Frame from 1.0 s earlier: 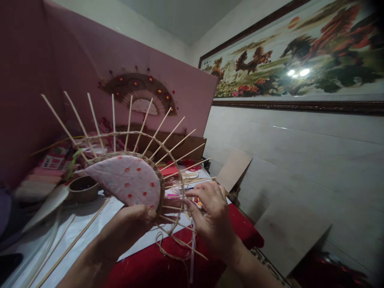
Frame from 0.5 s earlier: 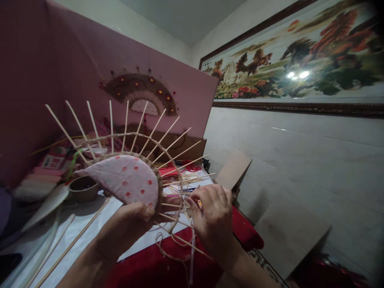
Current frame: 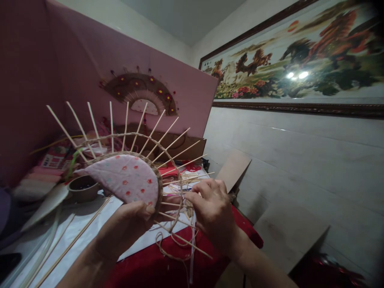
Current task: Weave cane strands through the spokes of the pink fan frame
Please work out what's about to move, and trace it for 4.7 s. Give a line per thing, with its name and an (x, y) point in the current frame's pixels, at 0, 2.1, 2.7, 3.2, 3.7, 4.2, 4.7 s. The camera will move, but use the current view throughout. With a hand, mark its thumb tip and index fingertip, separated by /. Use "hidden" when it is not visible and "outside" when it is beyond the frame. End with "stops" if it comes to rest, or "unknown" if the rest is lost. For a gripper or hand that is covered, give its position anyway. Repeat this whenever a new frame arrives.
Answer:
pink fan frame with wooden spokes: (135, 178) hidden (141, 206) stops
thin tan cane strand: (186, 213) (174, 226) (175, 232) (172, 228) (172, 225) (172, 229) (172, 228)
right hand: (190, 200)/(185, 198) (183, 212)/(177, 213) (181, 220)/(174, 218) (180, 218)/(177, 219) (181, 219)/(177, 218) (175, 226)/(175, 224) (173, 221)/(173, 222)

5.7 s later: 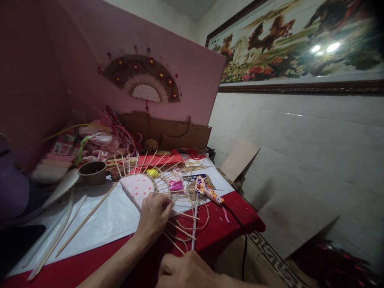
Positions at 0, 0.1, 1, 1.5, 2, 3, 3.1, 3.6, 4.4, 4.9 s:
thin tan cane strand: (186, 224) (186, 224) (183, 201) (179, 196) (183, 194) (179, 199) (179, 199) (188, 194) (185, 214) (185, 215)
left hand: (170, 203)/(171, 208) (170, 203)/(171, 208) (185, 195)/(186, 197) (179, 194)/(180, 201) (177, 194)/(178, 199) (177, 198)/(182, 200) (177, 198)/(182, 200) (176, 192)/(178, 195) (172, 186)/(171, 190) (168, 186)/(167, 188)
right hand: outside outside (188, 196)/(186, 198) (183, 195)/(180, 198) (198, 182)/(195, 187) (184, 197)/(182, 204) (184, 197)/(182, 205) (219, 175)/(217, 181) (203, 209)/(201, 217) (202, 210)/(199, 216)

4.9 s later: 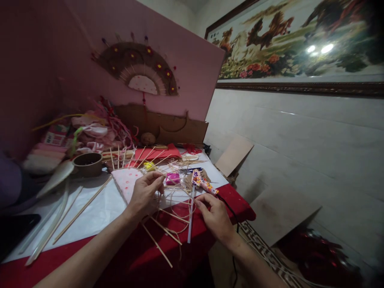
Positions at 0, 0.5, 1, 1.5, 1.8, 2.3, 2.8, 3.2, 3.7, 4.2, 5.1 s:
pink fan frame with wooden spokes: (133, 183) (133, 183) (133, 183) (133, 183) (128, 188) (135, 180) (139, 157) (142, 159) (131, 162) (128, 160) (120, 157)
thin tan cane strand: (181, 204) (184, 201) (175, 201) (167, 191) (166, 193) (167, 192) (183, 187) (184, 185) (182, 184) (182, 180) (178, 195)
left hand: (166, 177)/(165, 179) (167, 178)/(167, 181) (166, 178)/(167, 180) (146, 170)/(145, 166) (130, 184)/(120, 184) (143, 181)/(139, 177) (150, 172)/(150, 165) (153, 174)/(152, 167) (149, 180)/(154, 171) (149, 182)/(157, 171) (145, 177)/(151, 165)
right hand: (198, 200)/(195, 205) (203, 195)/(202, 202) (187, 200)/(186, 206) (173, 176)/(172, 185) (171, 178)/(169, 186) (169, 177)/(169, 186) (186, 165)/(182, 169) (182, 161)/(179, 161) (175, 158)/(179, 163) (182, 158)/(179, 160) (181, 192)/(177, 189)

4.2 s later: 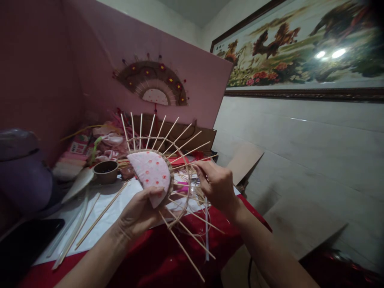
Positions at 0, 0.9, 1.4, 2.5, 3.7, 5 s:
thin tan cane strand: (196, 190) (192, 204) (187, 205) (196, 196) (198, 208) (205, 196)
left hand: (164, 191)/(172, 180) (161, 186)/(166, 174) (161, 188)/(167, 174) (164, 190)/(175, 185) (163, 193)/(177, 189) (158, 201)/(155, 191)
right hand: (196, 168)/(193, 169) (195, 202)/(190, 199) (191, 196)/(193, 204) (201, 186)/(201, 190) (188, 182)/(189, 187) (214, 176)/(215, 180)

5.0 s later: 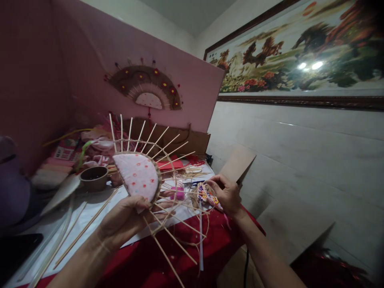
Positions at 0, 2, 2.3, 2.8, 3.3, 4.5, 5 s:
pink fan frame with wooden spokes: (145, 177) (156, 193) (150, 197) (144, 191) (154, 198) (146, 195) (144, 195)
thin tan cane strand: (199, 202) hidden (196, 216) (198, 208) stops
left hand: (150, 210)/(146, 199) (154, 194)/(166, 191) (150, 206)/(166, 187) (143, 184)/(155, 175) (154, 193)/(167, 190) (147, 187)/(161, 182) (144, 184)/(159, 179)

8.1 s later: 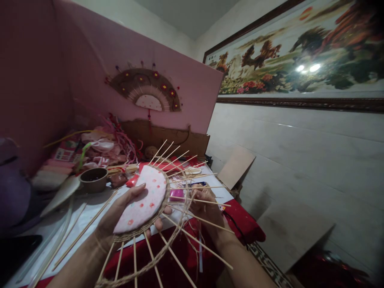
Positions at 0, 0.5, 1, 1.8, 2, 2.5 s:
thin tan cane strand: hidden hidden (186, 218) (183, 223) (183, 223) (183, 227)
left hand: (149, 188)/(170, 193) (151, 188)/(170, 192) (147, 187)/(164, 183) (144, 186)/(159, 179) (145, 186)/(160, 180) (144, 187)/(155, 177)

